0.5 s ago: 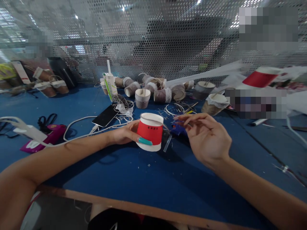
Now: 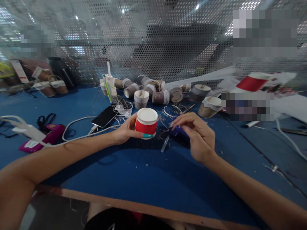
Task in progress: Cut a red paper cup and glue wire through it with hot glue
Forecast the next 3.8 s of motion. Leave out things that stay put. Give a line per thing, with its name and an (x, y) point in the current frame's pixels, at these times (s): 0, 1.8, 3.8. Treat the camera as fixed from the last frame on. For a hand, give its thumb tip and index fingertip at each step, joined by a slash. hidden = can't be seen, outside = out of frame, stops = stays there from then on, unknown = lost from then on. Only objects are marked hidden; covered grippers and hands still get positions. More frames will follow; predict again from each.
red and white paper cup: (146, 123) (140, 117) (146, 125)
piece of brown twine: (163, 130) (154, 135) (154, 147)
left hand: (146, 137)/(149, 115) (136, 120)/(147, 108) (143, 136)/(151, 116)
right hand: (182, 123)/(178, 125) (216, 93)/(203, 103) unknown

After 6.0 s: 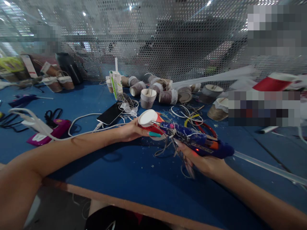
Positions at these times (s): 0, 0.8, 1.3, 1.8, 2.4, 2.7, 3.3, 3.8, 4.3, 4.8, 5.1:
red and white paper cup: (152, 125) (152, 125) (154, 125) (155, 125) (154, 126) (154, 124) (157, 132) (158, 136) stops
blue hot glue gun: hidden (198, 140) (202, 136) (198, 133) (193, 130) stops
piece of brown twine: (163, 148) (163, 148) (163, 148) (163, 149) (162, 153) (160, 151) (181, 127) (182, 126) (179, 127) (175, 125) (176, 136)
left hand: (152, 135)/(159, 114) (152, 136)/(160, 112) (150, 137)/(160, 113) (152, 133)/(160, 111) (152, 132)/(158, 119) (152, 127)/(155, 119) (155, 136)/(160, 124) (155, 139)/(163, 128) (154, 141)/(162, 131) (154, 141)/(162, 132) (153, 138)/(162, 131)

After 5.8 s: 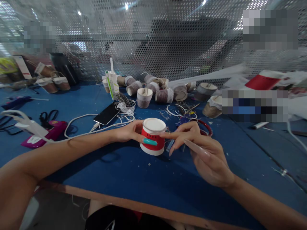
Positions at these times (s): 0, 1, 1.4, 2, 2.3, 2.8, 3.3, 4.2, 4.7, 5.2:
right hand: (191, 146)/(175, 151) (194, 142)/(174, 156) (206, 133)/(182, 151) (211, 127)/(193, 145) (189, 165)/(170, 163) (188, 158)/(170, 157) (186, 154)/(169, 155) (190, 155)/(172, 158) (193, 137)/(181, 148) (190, 135)/(180, 147)

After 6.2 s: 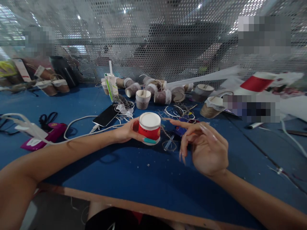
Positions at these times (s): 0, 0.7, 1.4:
red and white paper cup: (150, 128) (145, 121) (145, 123)
blue hot glue gun: (181, 130) (181, 130) (191, 114)
piece of brown twine: (166, 134) (151, 143) (149, 145)
left hand: (148, 142)/(154, 121) (143, 130)/(153, 113) (144, 126)/(150, 117)
right hand: (201, 125)/(190, 136) (187, 118)/(204, 124) (191, 121)/(192, 119)

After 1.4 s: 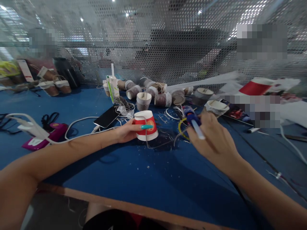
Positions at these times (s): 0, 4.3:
piece of brown twine: (150, 147) (162, 146)
left hand: (145, 128)/(151, 119) (144, 132)/(150, 113)

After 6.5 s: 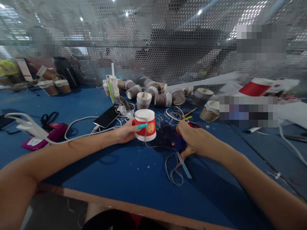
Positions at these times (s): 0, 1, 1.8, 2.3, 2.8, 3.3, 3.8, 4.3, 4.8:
red and white paper cup: (145, 125) (146, 126) (149, 132) (146, 129) (148, 135) (149, 138) (150, 138) (150, 139) (152, 140)
piece of brown twine: (151, 147) (148, 144) (162, 139) (166, 135) (176, 129) (172, 129) (171, 130) (171, 132) (170, 134)
left hand: (142, 128)/(151, 114) (141, 129)/(151, 119) (152, 142)/(154, 124) (140, 130)/(150, 123) (143, 138)/(155, 128) (145, 144)/(156, 129) (147, 146)/(157, 128) stops
right hand: (173, 157)/(178, 136) (173, 139)/(179, 126) (164, 143)/(166, 133) (184, 134)/(180, 150) (205, 128)/(200, 143) (186, 120)/(193, 139) (181, 121)/(188, 139) (180, 122)/(187, 141) (179, 124)/(185, 140)

